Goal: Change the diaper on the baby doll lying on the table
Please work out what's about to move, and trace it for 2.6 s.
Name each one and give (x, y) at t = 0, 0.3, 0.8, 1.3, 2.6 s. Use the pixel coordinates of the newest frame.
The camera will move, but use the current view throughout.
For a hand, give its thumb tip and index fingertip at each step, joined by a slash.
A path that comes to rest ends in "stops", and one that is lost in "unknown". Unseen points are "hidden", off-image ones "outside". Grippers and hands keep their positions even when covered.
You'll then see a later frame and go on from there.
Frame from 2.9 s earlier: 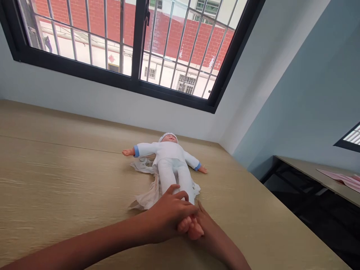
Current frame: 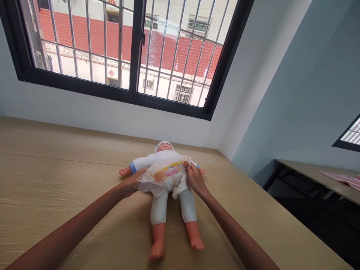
white diaper with colorful band: (167, 178) (168, 175) (171, 172) (170, 173) (171, 170)
left hand: (158, 179)/(160, 180) (151, 160)/(156, 173) (162, 161)/(162, 163) (158, 167)/(155, 174) (193, 208)/(197, 183)
right hand: (181, 164)/(181, 167) (182, 162)/(183, 165) (185, 162)/(182, 165) (186, 165)/(184, 168) (188, 162)/(188, 162)

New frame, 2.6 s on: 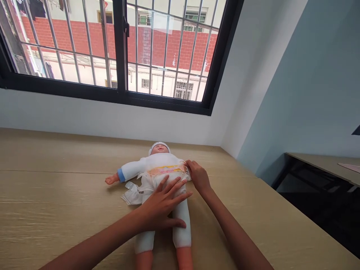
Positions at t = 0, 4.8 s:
baby doll in white outfit: (162, 171) (148, 166)
white diaper with colorful band: (162, 178) (144, 182)
left hand: (186, 232)/(192, 195) (134, 146)/(146, 155)
right hand: (183, 167)/(184, 167) (156, 184)/(156, 185)

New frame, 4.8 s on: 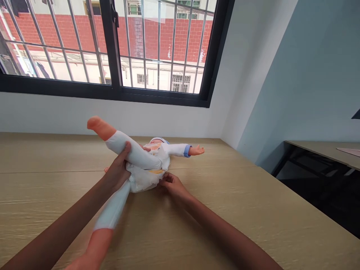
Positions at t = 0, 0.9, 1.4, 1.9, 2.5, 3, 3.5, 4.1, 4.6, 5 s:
baby doll in white outfit: (148, 160) (150, 163) (151, 172) (149, 171) (146, 172) (145, 170) (147, 168) stops
white diaper with colorful band: (145, 176) (144, 184) (143, 193) (144, 194) (144, 194) (145, 191) (146, 189) (142, 193) (146, 189) (150, 192)
left hand: (131, 141)/(144, 149) (134, 148)/(146, 157) (136, 191)/(147, 181) (132, 211)/(153, 190) (130, 192)/(139, 183) (130, 176)/(144, 164) (145, 172)/(151, 163) (142, 189)/(148, 173) (147, 189)/(138, 192) (146, 203)/(146, 202)
right hand: (157, 177)/(157, 179) (159, 196)/(160, 193) (142, 219)/(149, 210) unknown

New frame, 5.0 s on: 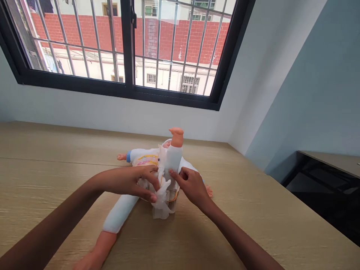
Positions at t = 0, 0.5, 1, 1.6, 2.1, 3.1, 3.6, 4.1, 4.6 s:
baby doll in white outfit: (159, 167) (155, 167) (166, 169) stops
white diaper with colorful band: (160, 191) (162, 191) (163, 189) (158, 191) (161, 194) (166, 179) (165, 176) stops
left hand: (157, 201)/(157, 200) (159, 199)/(160, 193) (159, 181)/(160, 173) (160, 170)/(161, 168) unknown
right hand: (169, 171)/(181, 183) (162, 178)/(167, 185) (168, 186)/(177, 190) (160, 202)/(160, 191) (174, 207)/(176, 207) (189, 162)/(189, 164) (183, 165)/(181, 167) (186, 162)/(186, 164) (196, 154)/(196, 156)

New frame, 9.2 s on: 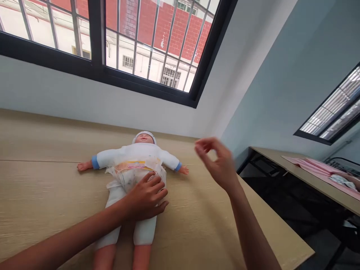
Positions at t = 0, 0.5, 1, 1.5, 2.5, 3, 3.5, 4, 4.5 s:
left hand: (166, 198)/(161, 200) (165, 185)/(160, 195) (158, 164)/(156, 188) (105, 140)/(105, 166) (139, 200)/(103, 191) (138, 203)/(103, 195) (97, 143)/(93, 166) (97, 138)/(94, 161) (98, 139)/(93, 166)
right hand: (192, 156)/(193, 149) (189, 182)/(191, 181) (186, 170)/(186, 175) (181, 154)/(179, 157) (178, 162)/(177, 166) (178, 162)/(176, 166) (175, 163)/(176, 166) (171, 162)/(170, 164) (171, 162)/(171, 164)

